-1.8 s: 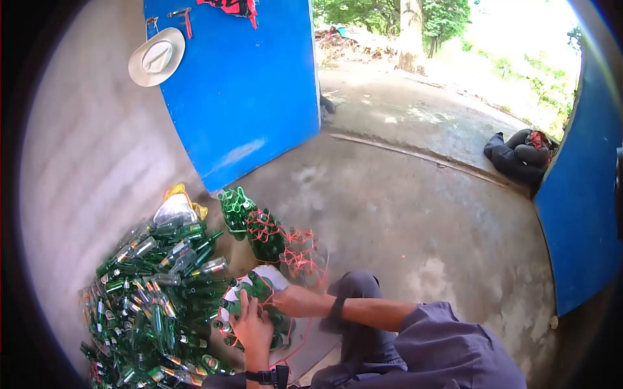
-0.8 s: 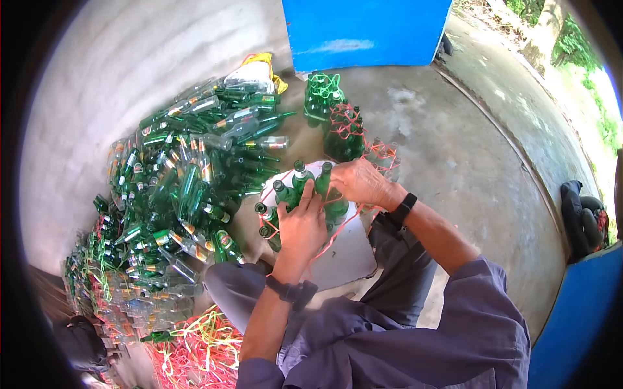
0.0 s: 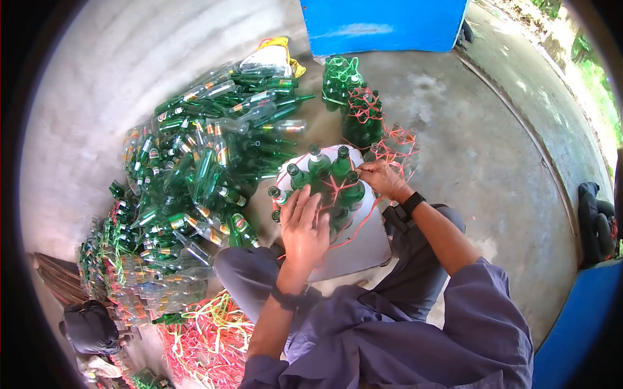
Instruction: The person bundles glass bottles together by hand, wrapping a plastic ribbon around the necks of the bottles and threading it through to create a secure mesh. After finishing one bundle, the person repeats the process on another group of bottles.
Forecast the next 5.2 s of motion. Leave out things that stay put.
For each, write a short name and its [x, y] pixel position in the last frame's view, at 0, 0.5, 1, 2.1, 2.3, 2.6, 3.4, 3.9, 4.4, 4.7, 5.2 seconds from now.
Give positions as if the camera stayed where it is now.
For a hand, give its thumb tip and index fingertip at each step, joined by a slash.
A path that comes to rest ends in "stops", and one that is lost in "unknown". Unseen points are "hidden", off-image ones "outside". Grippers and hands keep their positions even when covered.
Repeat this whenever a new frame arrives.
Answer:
bundle of green glass bottles: [317, 193] [316, 196] [316, 198] [312, 185] stops
red plastic ribbon: [364, 222] [361, 227] [356, 231] [355, 233] [356, 229] [349, 218] [349, 218] [351, 214] [351, 216] [356, 216] [356, 220]
left hand: [323, 218]/[317, 195] [314, 243]/[283, 227] [300, 238]/[293, 228] [276, 201]/[276, 194] [328, 184]/[334, 169] [339, 177]/[349, 162] [336, 176]/[341, 165] [313, 167]/[316, 161] [311, 158]/[316, 157] [310, 165]/[318, 161] [331, 179]/[335, 167]
right hand: [362, 180]/[353, 175] [364, 181]/[357, 177] [362, 181]/[356, 176] [352, 177]/[359, 181] [350, 175]/[356, 183] [346, 176]/[355, 183] [340, 186]/[353, 183] [351, 176]/[355, 182] [348, 176]/[352, 183] [361, 175]/[368, 182] [362, 178]/[373, 186]

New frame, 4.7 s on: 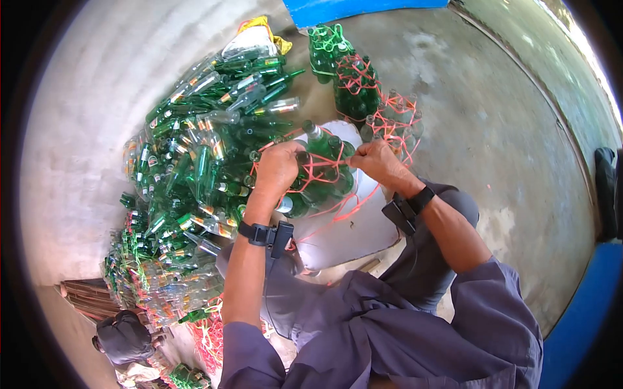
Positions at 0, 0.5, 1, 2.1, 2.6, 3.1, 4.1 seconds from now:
red plastic ribbon: [349, 206] [348, 212] [347, 205] [354, 214] [321, 228] [303, 237] [294, 228]
left hand: [291, 157]/[301, 150] [315, 170]/[317, 156] [314, 167]/[315, 155] [322, 247]/[323, 241] [266, 256]/[274, 256] [236, 276]/[244, 269] [237, 262]/[235, 258]

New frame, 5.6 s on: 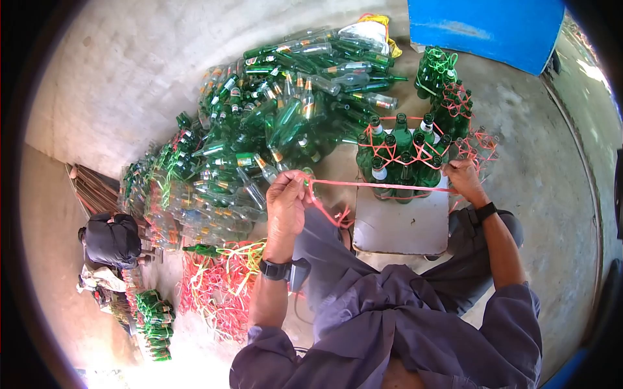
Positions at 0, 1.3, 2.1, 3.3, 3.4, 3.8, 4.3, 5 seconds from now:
red plastic ribbon: [375, 186] [357, 193] [359, 198] [349, 192] [348, 190] [350, 206] [344, 192] [359, 237]
left hand: [298, 177]/[303, 175] [281, 195]/[279, 187] [281, 197]/[285, 192] [263, 193]/[263, 187] [261, 188]/[261, 182] [268, 200]/[269, 194] [254, 194]/[256, 190] [271, 205]/[273, 202]

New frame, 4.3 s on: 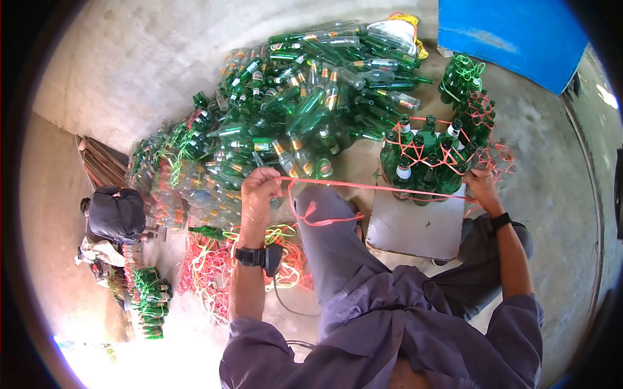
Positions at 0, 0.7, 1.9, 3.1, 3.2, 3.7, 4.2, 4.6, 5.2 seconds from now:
red plastic ribbon: [368, 187] [379, 234] [366, 222] [381, 228] [382, 228] [388, 235] [395, 221] [406, 228] [405, 223]
left hand: [277, 180]/[279, 176] [295, 193]/[298, 189] [353, 204]/[356, 203] [376, 224]/[380, 221] [375, 229]/[379, 222] [376, 239]/[380, 232] [371, 223]/[374, 226] [379, 226]/[385, 229] [388, 241]/[395, 239]
right hand: [465, 173]/[464, 180] [464, 180]/[464, 189] [390, 233]/[389, 219] [384, 222]/[379, 231] [384, 223]/[378, 232] [385, 231]/[381, 236] [414, 207]/[409, 212] [416, 220]/[419, 226] [417, 210]/[405, 206]

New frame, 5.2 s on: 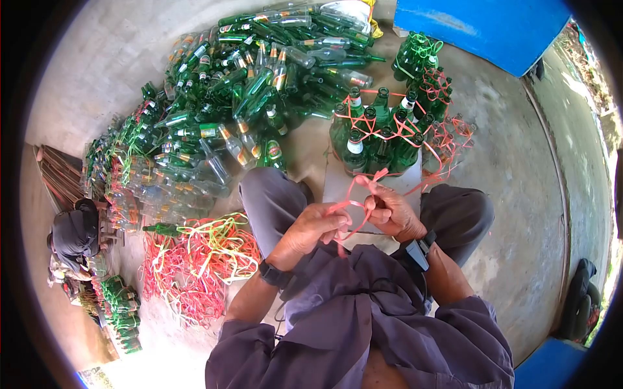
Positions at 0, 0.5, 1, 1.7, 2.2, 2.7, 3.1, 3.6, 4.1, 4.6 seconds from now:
red plastic ribbon: [360, 199] [376, 196] [366, 204] [353, 224] [375, 197] [393, 207] [401, 208] [403, 212] [414, 205] [416, 200]
left hand: [344, 220]/[351, 217] [335, 204]/[344, 204] [337, 206]/[346, 206] [340, 212]/[350, 215] [313, 190]/[323, 194] [304, 183]/[315, 188] [317, 194]/[324, 199] [345, 235]/[348, 232] [369, 214]/[373, 194] [425, 144]/[421, 126]
right hand: [373, 185]/[359, 182] [422, 180]/[396, 177] [383, 205]/[380, 202] [355, 223]/[350, 224] [452, 172]/[445, 168] [519, 190]/[517, 182] [473, 200]/[476, 209] [424, 147]/[431, 152] [429, 139]/[427, 144] [428, 134]/[433, 140]

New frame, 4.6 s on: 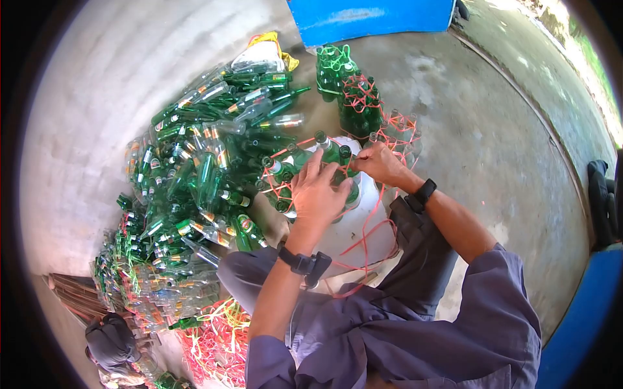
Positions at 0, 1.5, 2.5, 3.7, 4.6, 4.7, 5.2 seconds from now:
red plastic ribbon: [367, 236] [367, 217] [367, 227] [370, 226] [373, 227] [373, 228] [350, 247]
left hand: [348, 183]/[336, 166] [344, 182]/[332, 166] [306, 219]/[270, 206] [334, 203]/[325, 181] [349, 173]/[345, 158] [349, 173]/[344, 158] [335, 217]/[334, 199]
right hand: [352, 166]/[360, 168] [341, 139]/[342, 139] [351, 149]/[346, 150] [347, 162]/[358, 168] [348, 183]/[350, 174] [347, 182]/[351, 175] [331, 220]/[341, 213]

